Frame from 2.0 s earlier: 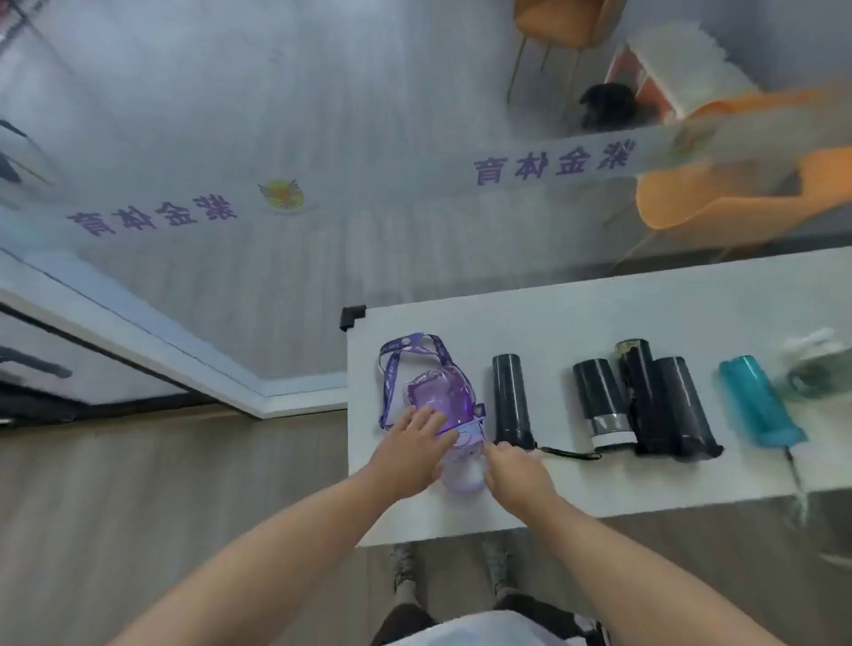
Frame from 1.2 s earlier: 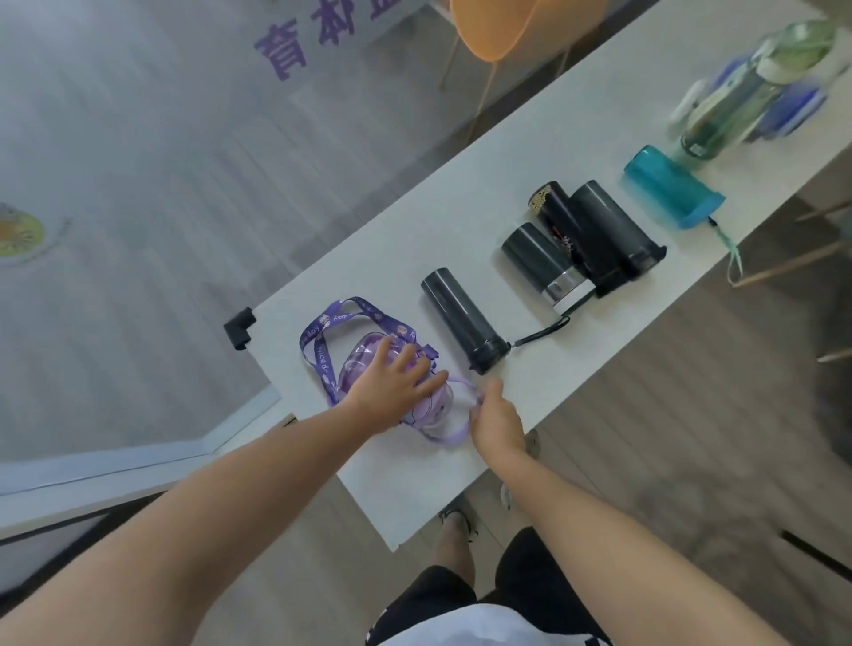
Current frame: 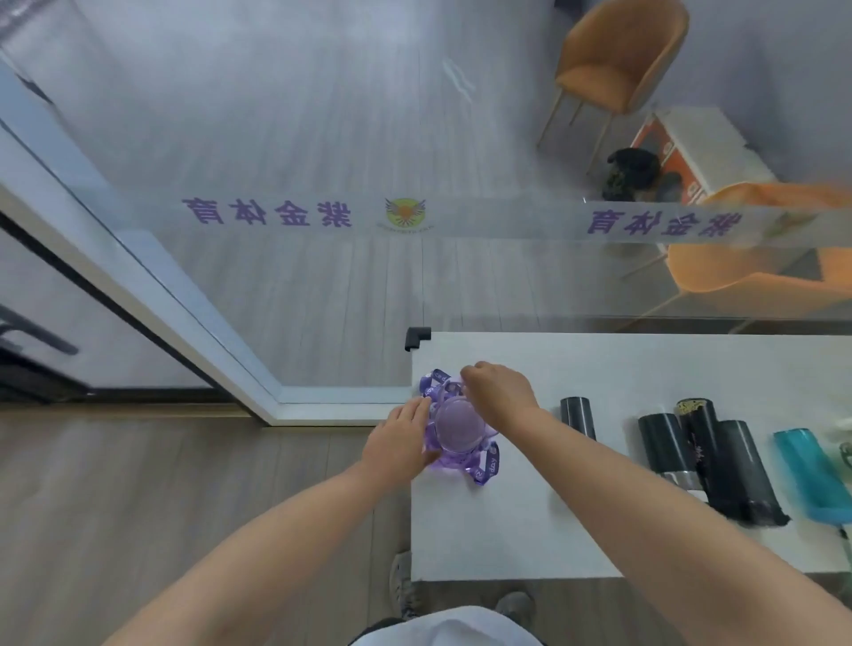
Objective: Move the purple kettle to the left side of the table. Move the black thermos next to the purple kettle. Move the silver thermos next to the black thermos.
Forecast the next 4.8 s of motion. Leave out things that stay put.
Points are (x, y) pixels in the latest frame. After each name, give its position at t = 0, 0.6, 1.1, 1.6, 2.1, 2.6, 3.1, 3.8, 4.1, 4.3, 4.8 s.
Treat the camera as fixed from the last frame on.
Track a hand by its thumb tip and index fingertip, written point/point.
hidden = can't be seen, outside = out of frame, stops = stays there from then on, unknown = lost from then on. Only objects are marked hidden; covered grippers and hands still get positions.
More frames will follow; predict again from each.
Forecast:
black thermos with wrist strap: (578, 418) (578, 418) (578, 418) (587, 450) (579, 449) (560, 437) (549, 440) stops
dark thermos with silver band: (670, 453) (670, 453) (670, 453) (670, 453) (670, 453) (670, 453) (670, 453) (673, 457) (665, 450) (662, 457) (659, 438)
left hand: (444, 449)/(426, 395) (521, 423)/(511, 428) (578, 488)/(564, 501) (579, 504)/(571, 477) (581, 451)/(570, 432) (562, 430)/(555, 416) (645, 455)/(644, 447) (692, 511)/(670, 491) (681, 499)/(664, 479) (675, 495)/(667, 473) (668, 440)/(665, 429)
right hand: (473, 384)/(473, 382) (575, 396)/(578, 402) (646, 474)/(637, 476) (602, 502)/(599, 458) (606, 449)/(592, 441) (591, 437)/(580, 429) (684, 453)/(670, 447) (703, 510)/(692, 468) (688, 497)/(686, 458) (698, 491)/(684, 457) (691, 440)/(679, 445)

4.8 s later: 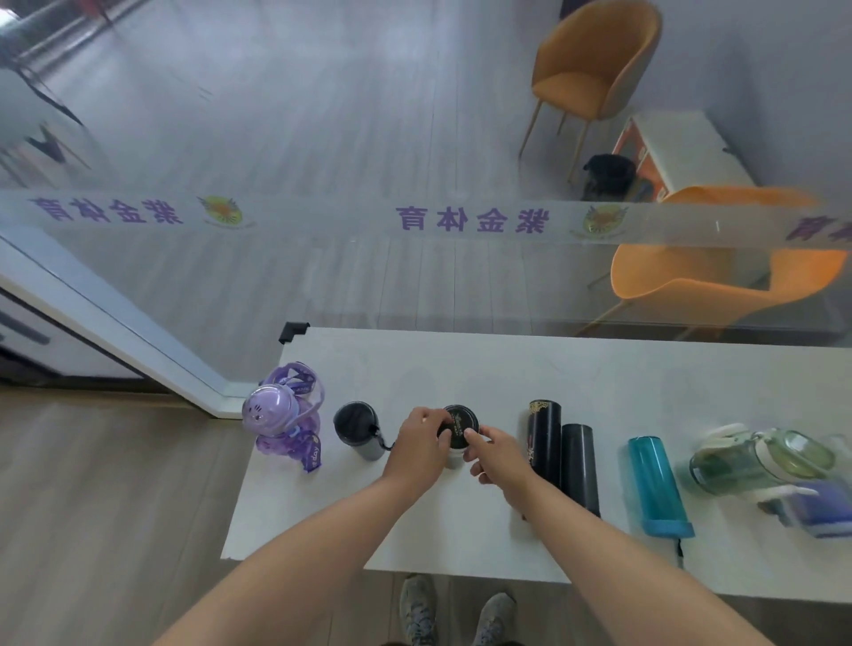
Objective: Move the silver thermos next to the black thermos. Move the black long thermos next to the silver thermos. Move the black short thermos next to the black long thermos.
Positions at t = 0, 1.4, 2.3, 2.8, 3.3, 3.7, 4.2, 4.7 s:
short smoky black thermos: (579, 468) (579, 468) (579, 468) (579, 468) (579, 468) (587, 475) (619, 465) (619, 463)
left hand: (445, 431)/(449, 421) (529, 510)/(526, 488) (545, 448)/(548, 430) (595, 460)/(596, 455) (558, 535)/(553, 506) (598, 533)/(585, 506) (629, 480)/(630, 465) (632, 476)/(626, 459)
right hand: (467, 433)/(463, 438) (538, 517)/(551, 476) (562, 446)/(567, 433) (615, 459)/(607, 467) (636, 511)/(622, 515) (609, 532)/(602, 490) (654, 473)/(644, 461) (671, 477)/(663, 484)

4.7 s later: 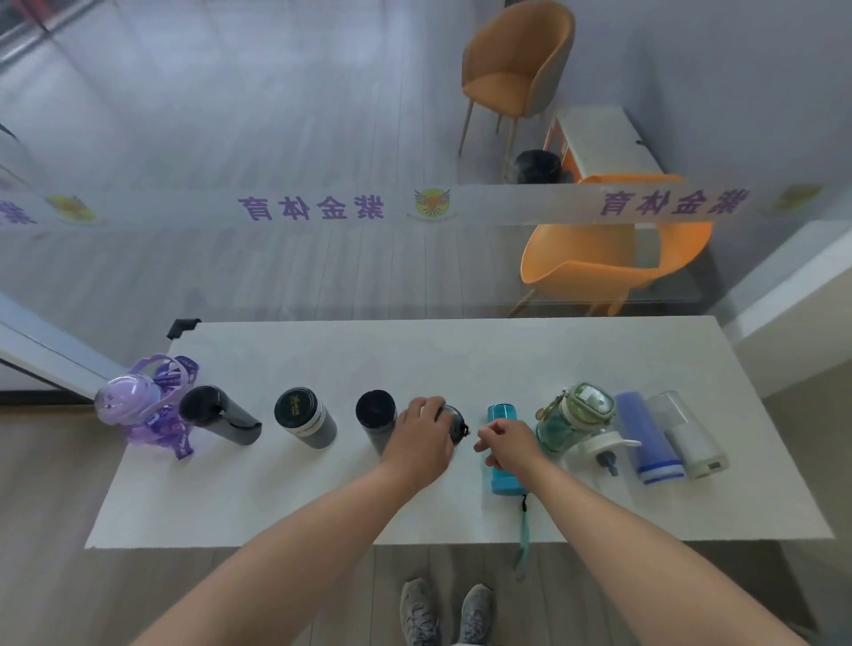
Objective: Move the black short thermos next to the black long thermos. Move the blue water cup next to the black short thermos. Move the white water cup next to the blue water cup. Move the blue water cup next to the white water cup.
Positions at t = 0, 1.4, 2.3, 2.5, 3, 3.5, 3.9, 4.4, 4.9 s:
clear cup with white lid and figurine: (599, 442) (599, 442) (599, 442) (599, 442) (594, 425) (621, 428) stops
left hand: (444, 434)/(445, 421) (509, 481)/(503, 446) (566, 500)/(574, 483) (603, 497)/(603, 476) (627, 489)/(610, 454) (648, 491)/(645, 446) (637, 479)/(639, 432) (645, 501)/(629, 475) (652, 500)/(637, 473)
right hand: (485, 434)/(480, 441) (522, 460)/(526, 450) (614, 492)/(609, 490) (649, 476)/(644, 481) (644, 450)/(637, 455) (668, 439)/(668, 449) (652, 435)/(649, 444) (682, 489)/(670, 464) (677, 487)/(673, 461)

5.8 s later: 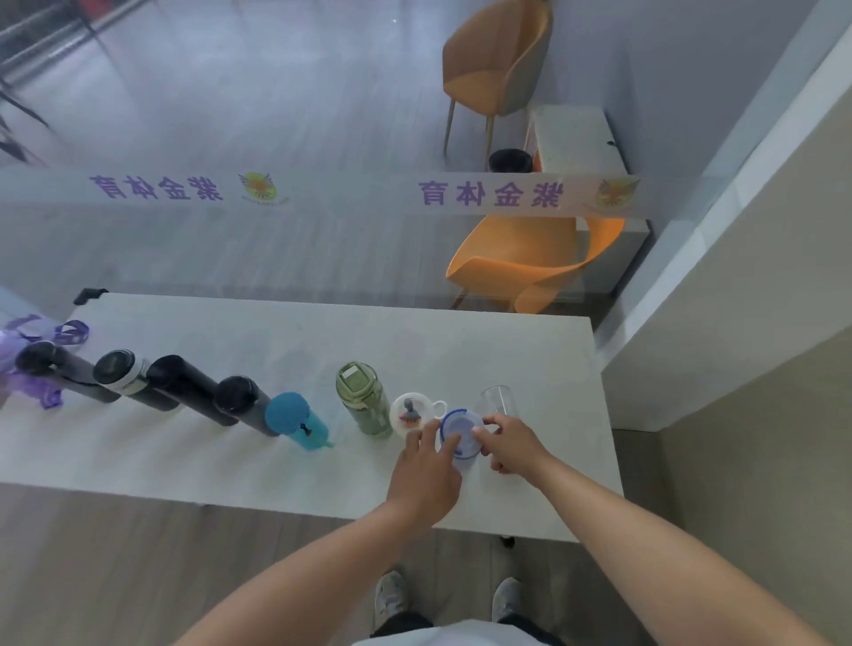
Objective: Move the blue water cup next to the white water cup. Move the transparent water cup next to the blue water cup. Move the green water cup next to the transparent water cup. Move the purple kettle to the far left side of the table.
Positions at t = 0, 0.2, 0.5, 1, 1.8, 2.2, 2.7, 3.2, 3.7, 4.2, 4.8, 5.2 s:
transparent cup with grey lid: (499, 409) (499, 409) (499, 409) (522, 425) (537, 434) (536, 428) (539, 430) (539, 430) (539, 430) hidden hidden hidden
left hand: (448, 463)/(455, 427) (464, 472)/(475, 446) (505, 506)/(516, 482) (525, 491)/(502, 458) (539, 466)/(550, 444) (529, 461)/(541, 433) (538, 435)/(540, 421) (439, 428)/(442, 432) (231, 466)/(225, 474) (36, 447)/(57, 437) outside outside
right hand: (477, 429)/(479, 425) (496, 421)/(493, 424) (521, 444)/(524, 429) (542, 452)/(546, 427) (553, 445)/(558, 429) (558, 435)/(558, 421) (577, 415)/(582, 425) (494, 361)/(501, 375) (277, 425)/(280, 438) (86, 398)/(89, 413) outside outside

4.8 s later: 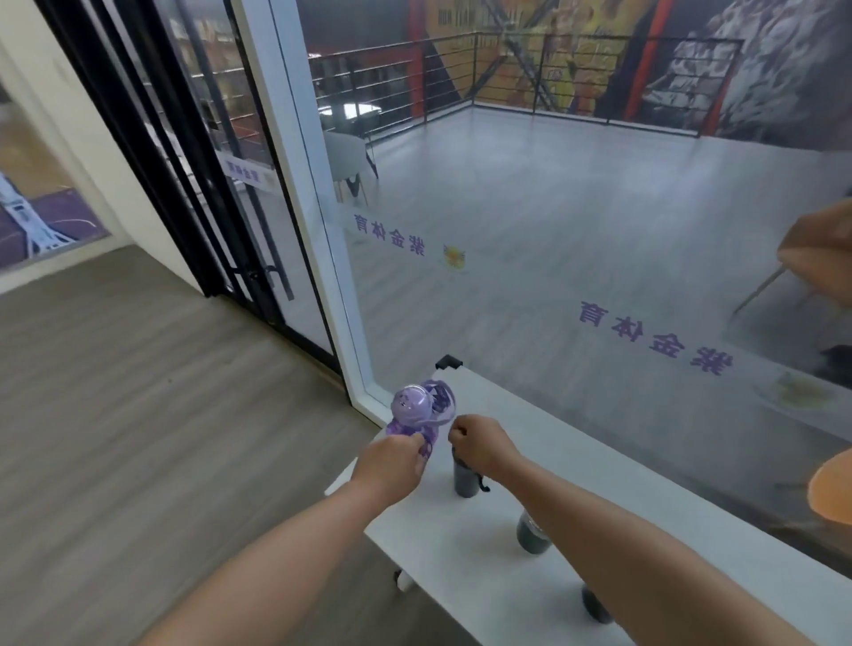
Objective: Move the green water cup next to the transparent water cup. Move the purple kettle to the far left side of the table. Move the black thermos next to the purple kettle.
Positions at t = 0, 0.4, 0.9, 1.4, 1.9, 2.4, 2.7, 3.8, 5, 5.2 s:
purple kettle with strap: (417, 413) (417, 413) (410, 412) (421, 414) (443, 398) (459, 371) (461, 373) (467, 364) stops
black thermos with wrist strap: (466, 473) (466, 473) (466, 473) (466, 473) (466, 473) (466, 473) (466, 473) (466, 473) (505, 433) (519, 414)
left hand: (418, 449)/(416, 452) (376, 401)/(379, 403) (383, 405)/(407, 388) (394, 412)/(422, 393) (421, 391)/(446, 368) (442, 366)/(460, 346) (442, 368)/(459, 345) (450, 362)/(464, 339) (491, 434)/(507, 415) (506, 417)/(519, 396)
right hand: (462, 435)/(460, 449) (418, 405)/(419, 414) (398, 425)/(421, 408) (416, 413)/(429, 394) (445, 396)/(454, 371) (466, 364)/(467, 341) (488, 348)/(493, 355) (495, 342)/(498, 348) (520, 428)/(514, 422) (531, 408)/(529, 401)

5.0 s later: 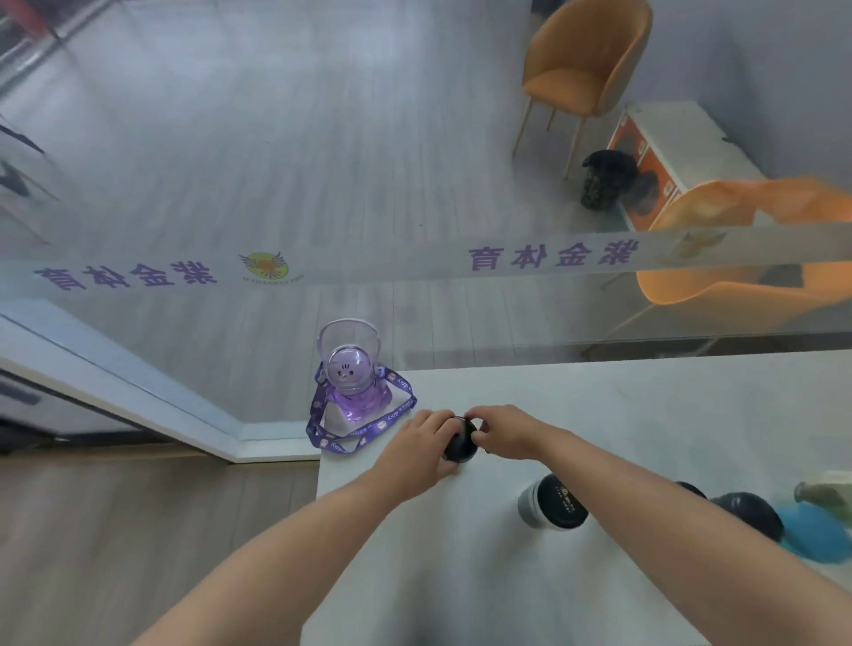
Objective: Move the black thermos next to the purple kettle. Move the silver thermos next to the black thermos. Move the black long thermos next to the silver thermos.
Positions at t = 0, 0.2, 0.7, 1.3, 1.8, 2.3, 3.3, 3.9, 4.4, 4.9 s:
black thermos with wrist strap: (458, 440) (457, 405) (454, 378) (452, 381) (452, 381) (452, 381) (463, 374) (477, 374) stops
dark thermos with silver band: (552, 503) (552, 503) (552, 503) (552, 503) (551, 485) (534, 396) (521, 377) stops
long black thermos with gold pattern: (690, 491) (690, 491) (690, 491) (690, 491) (690, 491) (690, 491) (690, 491) (690, 491) (690, 491) (633, 491)
left hand: (456, 466)/(458, 430) (455, 429)/(454, 395) (453, 397)/(454, 362) (524, 501)/(526, 466) (541, 507)/(543, 480) (530, 414)/(528, 393) (459, 387)/(457, 347) (490, 376)/(484, 336) (679, 542)/(681, 478) (698, 509)/(693, 458)
right hand: (481, 435)/(465, 426) (474, 400)/(463, 389) (467, 365)/(461, 353) (552, 496)/(551, 451) (565, 514)/(565, 477) (546, 406)/(539, 367) (529, 387)/(530, 353) (535, 382)/(534, 332) (692, 457)/(676, 449) (682, 445)/(682, 455)

